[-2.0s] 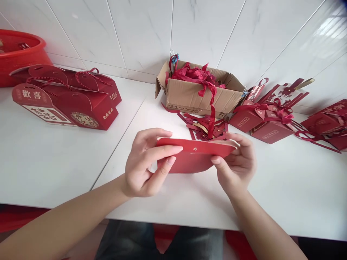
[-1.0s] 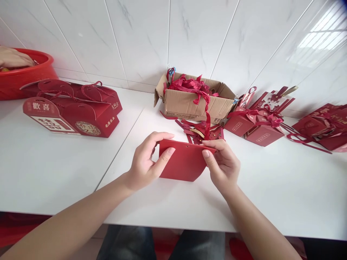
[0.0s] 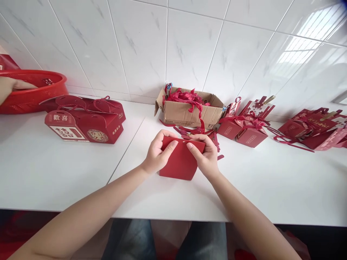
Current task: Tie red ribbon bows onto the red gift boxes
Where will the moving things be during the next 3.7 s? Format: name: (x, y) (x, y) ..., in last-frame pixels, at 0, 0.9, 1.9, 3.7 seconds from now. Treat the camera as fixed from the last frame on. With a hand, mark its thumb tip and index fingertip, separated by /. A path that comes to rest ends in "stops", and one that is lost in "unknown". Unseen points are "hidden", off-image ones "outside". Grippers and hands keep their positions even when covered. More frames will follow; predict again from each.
plain red gift box: (180, 159) (168, 147) (152, 158) (159, 149)
open cardboard carton: (190, 112) (188, 110) (194, 109) (193, 105)
bunch of red ribbons: (188, 97) (188, 97) (188, 97) (196, 107)
left hand: (177, 141)/(175, 139) (166, 131)/(163, 132) (158, 124)/(166, 120) (176, 129)/(175, 130)
right hand: (189, 144)/(190, 140) (196, 110)/(196, 101) (195, 135)/(193, 132) (205, 107)/(215, 97)

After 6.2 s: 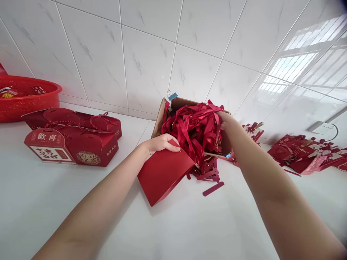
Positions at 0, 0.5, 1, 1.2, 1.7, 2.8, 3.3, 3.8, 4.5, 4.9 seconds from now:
plain red gift box: (164, 172) (164, 171) (165, 170) (165, 169) (151, 132) (163, 144) (179, 163) (179, 164) (184, 169) (184, 169)
open cardboard carton: (191, 127) (192, 126) (193, 126) (195, 126) (198, 136) (204, 131) stops
bunch of red ribbons: (195, 128) (198, 126) (206, 129) stops
red handle strap: hidden hidden hidden hidden hidden hidden hidden hidden (209, 141) (188, 184)
left hand: (182, 151)/(180, 152) (181, 151)/(180, 152) (183, 149)/(181, 150) (184, 149)/(181, 148) (156, 113)/(151, 111) (175, 121)/(167, 122) (187, 148)/(182, 147) (193, 142)/(190, 140) (209, 150)/(206, 148) (206, 145)/(202, 151)
right hand: (210, 112)/(210, 110) (211, 116)/(208, 117) (219, 136)/(222, 123) (202, 153)/(202, 142) (213, 138)/(212, 130) (203, 149)/(207, 145) (214, 146)/(215, 140) (210, 149)/(212, 142) (211, 150)/(215, 143) (210, 155)/(202, 137)

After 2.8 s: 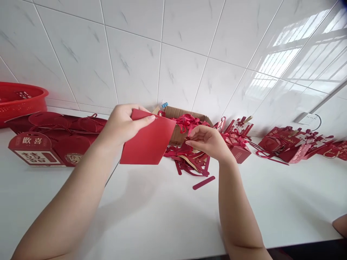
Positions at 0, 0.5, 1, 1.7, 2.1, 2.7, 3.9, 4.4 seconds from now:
plain red gift box: (147, 140) (167, 159) (163, 158) stops
red handle strap: hidden hidden hidden (187, 133) (167, 174) (171, 171) (166, 169) (159, 179)
left hand: (157, 117)/(151, 120) (174, 144)/(170, 144) (175, 136)/(174, 135) (186, 142)/(185, 140) (184, 137)/(182, 144) (186, 143)/(187, 146) (183, 145)/(180, 150) (184, 144)/(181, 150)
right hand: (188, 143)/(192, 139) (196, 139)/(197, 134) (190, 142)/(192, 135) (190, 141)/(192, 135) (188, 146)/(180, 131) (189, 153)/(194, 146) (186, 158)/(185, 149) (185, 157)/(186, 151)

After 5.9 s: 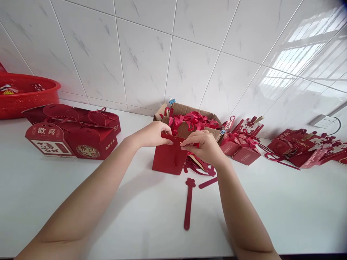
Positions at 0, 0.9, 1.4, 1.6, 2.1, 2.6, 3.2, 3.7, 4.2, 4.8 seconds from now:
plain red gift box: (170, 155) (171, 157) (171, 158) (171, 159) (173, 156) (176, 151) (176, 151) (163, 157) (165, 148) (172, 149)
red handle strap: (177, 154) (176, 158) (174, 162) (175, 164) (172, 143) (172, 142) (172, 128) (156, 126) (165, 140) (173, 133)
left hand: (174, 142)/(171, 140) (174, 147)/(170, 146) (174, 147)/(171, 147) (172, 148)/(171, 147) (173, 150)/(168, 143) unknown
right hand: (182, 148)/(180, 149) (178, 146)/(176, 145) (178, 146)/(178, 145) (179, 143)/(182, 141) (180, 140)/(182, 141) (184, 134)/(187, 136) (188, 132)/(189, 135) (172, 148)/(172, 150) (180, 147)/(175, 151) (185, 140)/(180, 144)

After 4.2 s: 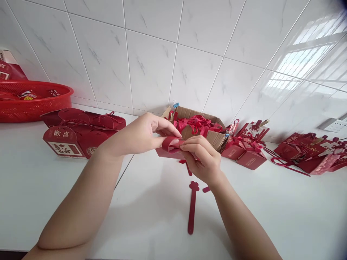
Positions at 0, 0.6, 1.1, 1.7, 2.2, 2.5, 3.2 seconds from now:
plain red gift box: (170, 150) (177, 152) (178, 155) (176, 156) (176, 157) (177, 168) (176, 165)
red handle strap: (170, 142) (178, 136) (181, 135) (182, 135) (181, 135) (179, 139) (179, 140)
left hand: (175, 142)/(181, 140) (181, 136)/(184, 141) (180, 135)/(183, 143) (179, 139)/(187, 136) (178, 141)/(182, 132) (181, 146)/(179, 138) (181, 146)/(180, 148)
right hand: (184, 150)/(180, 153) (189, 143)/(185, 147) (188, 141)/(189, 144) (186, 141)/(185, 137) (185, 143)/(183, 142) (184, 146)/(183, 148) (184, 145)/(186, 146)

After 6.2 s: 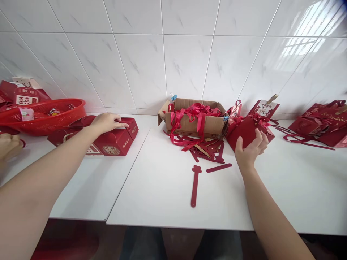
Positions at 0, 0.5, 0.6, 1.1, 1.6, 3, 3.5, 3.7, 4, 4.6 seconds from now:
red gift box with gold emblem: (118, 139) (145, 142) (153, 146) (161, 154) stops
red gift box with white label: (89, 144) (89, 144) (89, 144) (89, 144) hidden (149, 129) stops
red rope-handled gift box: (62, 136) (62, 136) (62, 136) (62, 136) (62, 136) (62, 136) (78, 137) (82, 138) (87, 136) (125, 140)
left hand: (131, 127)/(120, 126) (159, 125)/(143, 121) (170, 131)/(157, 128) (114, 112)/(115, 111) unknown
right hand: (238, 139)/(254, 130) (240, 138)/(251, 129) (240, 139)/(252, 130) (241, 140)/(251, 131) (240, 140)/(249, 132) (242, 139)/(249, 131) (238, 140)/(245, 132) (238, 140)/(245, 132) (239, 139)/(246, 131) (238, 141)/(250, 130)

